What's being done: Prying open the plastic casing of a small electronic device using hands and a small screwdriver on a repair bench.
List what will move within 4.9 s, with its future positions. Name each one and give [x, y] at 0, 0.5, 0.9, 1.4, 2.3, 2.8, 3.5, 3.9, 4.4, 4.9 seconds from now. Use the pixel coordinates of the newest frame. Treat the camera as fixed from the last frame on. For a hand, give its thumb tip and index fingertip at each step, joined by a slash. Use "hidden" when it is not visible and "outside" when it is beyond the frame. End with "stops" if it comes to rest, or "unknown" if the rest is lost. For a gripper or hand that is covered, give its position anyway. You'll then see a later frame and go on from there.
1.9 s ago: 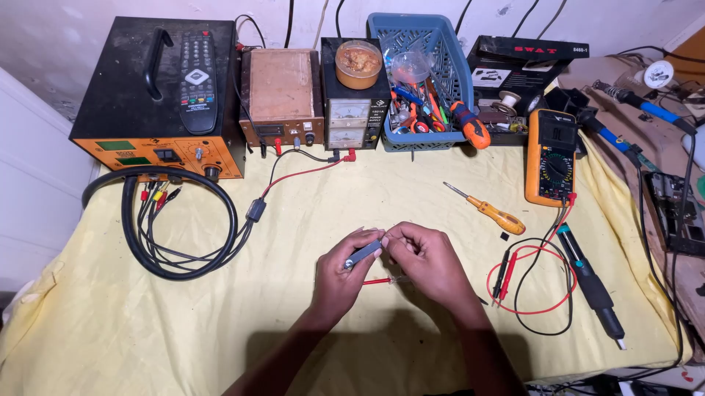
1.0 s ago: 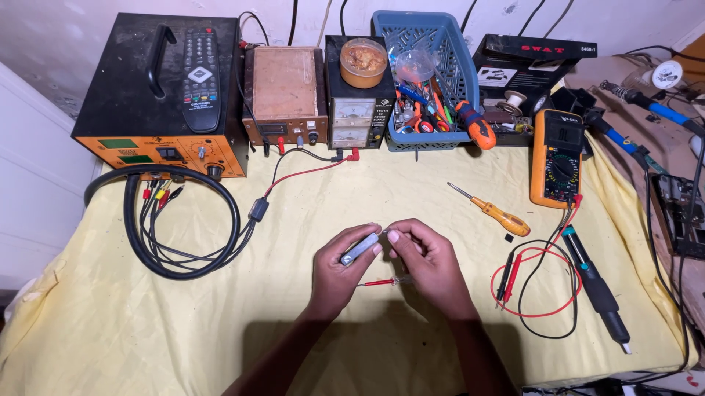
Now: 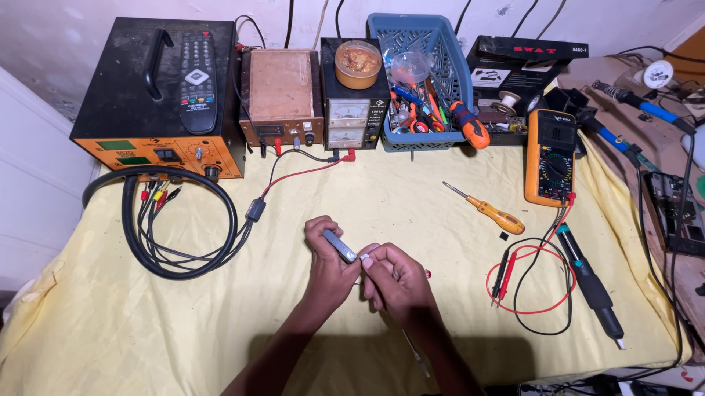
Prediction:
small flat black electronic device: [339, 246] [344, 246] [346, 242] [350, 244] [350, 246] [352, 248] stops
thin metal pry tool: [401, 328] [391, 317] [394, 313] [392, 307] [394, 316] [393, 317] [371, 317] [366, 319] stops
left hand: [372, 248]/[337, 229] [361, 255]/[336, 229] [366, 244]/[358, 238] [368, 248]/[361, 240] [362, 248]/[361, 243] stops
right hand: [365, 259]/[358, 271] [367, 257]/[361, 267] [372, 252]/[366, 265] [372, 249]/[364, 255] [373, 250]/[372, 265] stops

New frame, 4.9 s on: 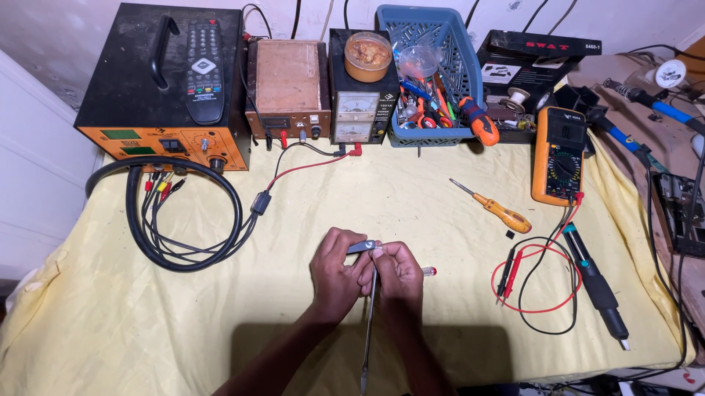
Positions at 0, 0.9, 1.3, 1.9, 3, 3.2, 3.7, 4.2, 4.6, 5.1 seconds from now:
small flat black electronic device: [359, 246] [359, 248] [360, 247] [356, 240] [330, 225] [330, 225] [337, 224] [341, 227] [345, 234] [349, 236]
thin metal pry tool: [370, 319] [373, 320] [372, 319] [416, 300] [418, 291] [403, 291] [380, 295] [398, 301] [387, 293] [387, 294]
left hand: [371, 244]/[366, 242] [374, 244]/[365, 244] [372, 244]/[366, 242] [377, 240]/[365, 229] [312, 209]/[318, 204] [310, 209]/[318, 201] [322, 215]/[330, 200] [356, 233]/[342, 226] [358, 234]/[363, 212] [360, 238]/[366, 216]
right hand: [377, 249]/[373, 263] [378, 251]/[374, 268] [377, 250]/[374, 264] [432, 236]/[417, 236] [419, 264]/[411, 250] [395, 270]/[390, 261] [374, 272]/[369, 271] [391, 254]/[384, 254] [377, 233]/[368, 242] [378, 233]/[367, 241]

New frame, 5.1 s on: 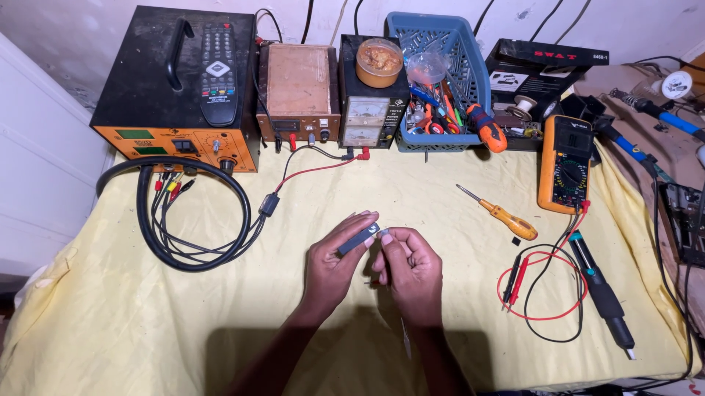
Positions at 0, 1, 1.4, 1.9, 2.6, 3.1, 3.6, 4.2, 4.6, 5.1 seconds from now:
thin metal pry tool: [397, 297] [392, 303] [393, 304] [381, 298] [368, 305] [368, 307] [369, 309] [370, 311] [372, 313] [376, 316]
right hand: [387, 236]/[376, 244] [388, 238]/[381, 253] [388, 238]/[382, 251] [388, 240]/[379, 257] [386, 240]/[377, 253] [387, 241]/[377, 255] [384, 243]/[375, 256] stops

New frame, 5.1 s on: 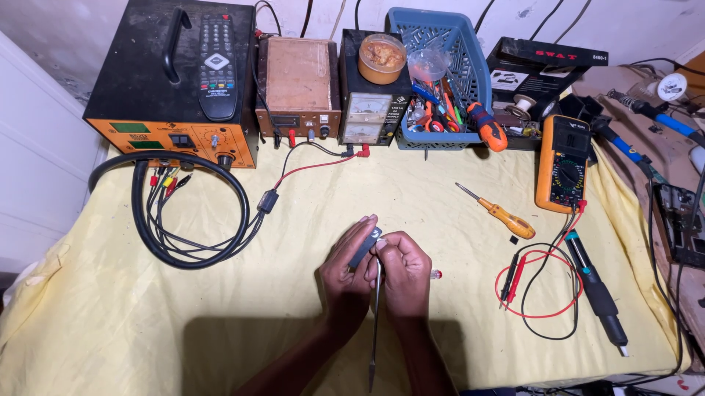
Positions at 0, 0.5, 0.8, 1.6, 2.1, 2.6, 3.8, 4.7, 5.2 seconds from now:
small flat black electronic device: [365, 247] [365, 248] [365, 244] [367, 247] [366, 247] [366, 249] [367, 248] [345, 236] [337, 223]
thin metal pry tool: [377, 314] [382, 315] [374, 300] [373, 302] [373, 302] [370, 307] [372, 310] [399, 294] [387, 312]
left hand: [367, 250]/[372, 222] [367, 250]/[374, 224] [367, 247]/[375, 221] [367, 248]/[376, 225] [366, 245]/[376, 225] [369, 244]/[374, 226] [367, 245]/[373, 224] [336, 211]/[336, 209] [335, 212]/[326, 199]
right hand: [381, 242]/[373, 256] [379, 244]/[375, 263] [386, 241]/[378, 251] [388, 238]/[380, 248] [388, 238]/[381, 249] [388, 239]/[380, 252] [384, 241]/[376, 259] [409, 236]/[397, 244] [394, 251]/[380, 256]

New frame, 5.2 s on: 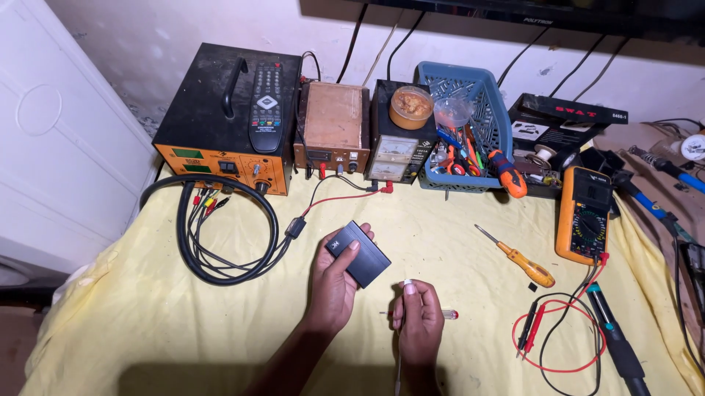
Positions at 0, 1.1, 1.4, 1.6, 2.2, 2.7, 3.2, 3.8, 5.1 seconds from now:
small flat black electronic device: [358, 254] [367, 243] [369, 245] [370, 244] [365, 245] [348, 238] [355, 237] [356, 240] [348, 235]
thin metal pry tool: [400, 346] [398, 345] [398, 341] [397, 336] [400, 249] [421, 269] [419, 272] [420, 275] [428, 280]
left hand: [357, 243]/[349, 230] [372, 250]/[376, 229] [374, 252]/[379, 223] [376, 251]/[381, 222] [371, 255]/[374, 223] [363, 246]/[363, 224] [356, 245]/[364, 226] [350, 255]/[364, 230] [353, 239]/[357, 225]
right hand: [410, 286]/[396, 289] [403, 290]/[393, 292] [402, 289]/[391, 289] [404, 287]/[390, 286] [405, 234]/[394, 229] [361, 247]/[360, 243] [356, 253]/[353, 253] [354, 255]/[352, 253] [370, 243]/[363, 241]

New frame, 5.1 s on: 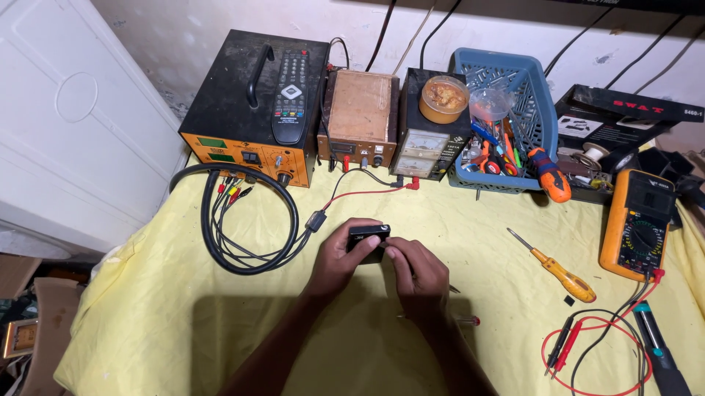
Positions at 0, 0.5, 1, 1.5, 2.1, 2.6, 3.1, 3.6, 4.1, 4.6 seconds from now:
small flat black electronic device: [369, 233] [374, 243] [372, 247] stops
thin metal pry tool: [452, 288] [422, 259] [419, 261] [417, 266] stops
left hand: [374, 238]/[379, 223] [389, 249]/[392, 232] [388, 249]/[391, 232] [387, 249]/[389, 233] [387, 250]/[391, 235] [388, 251]/[392, 235] [389, 251]/[392, 235] [389, 251]/[394, 237] [389, 251]/[395, 237] [387, 247]/[387, 243]
right hand: [392, 244]/[385, 241] [411, 239]/[401, 236] [406, 241]/[397, 239] [403, 246]/[392, 247] [404, 245]/[394, 251] stops

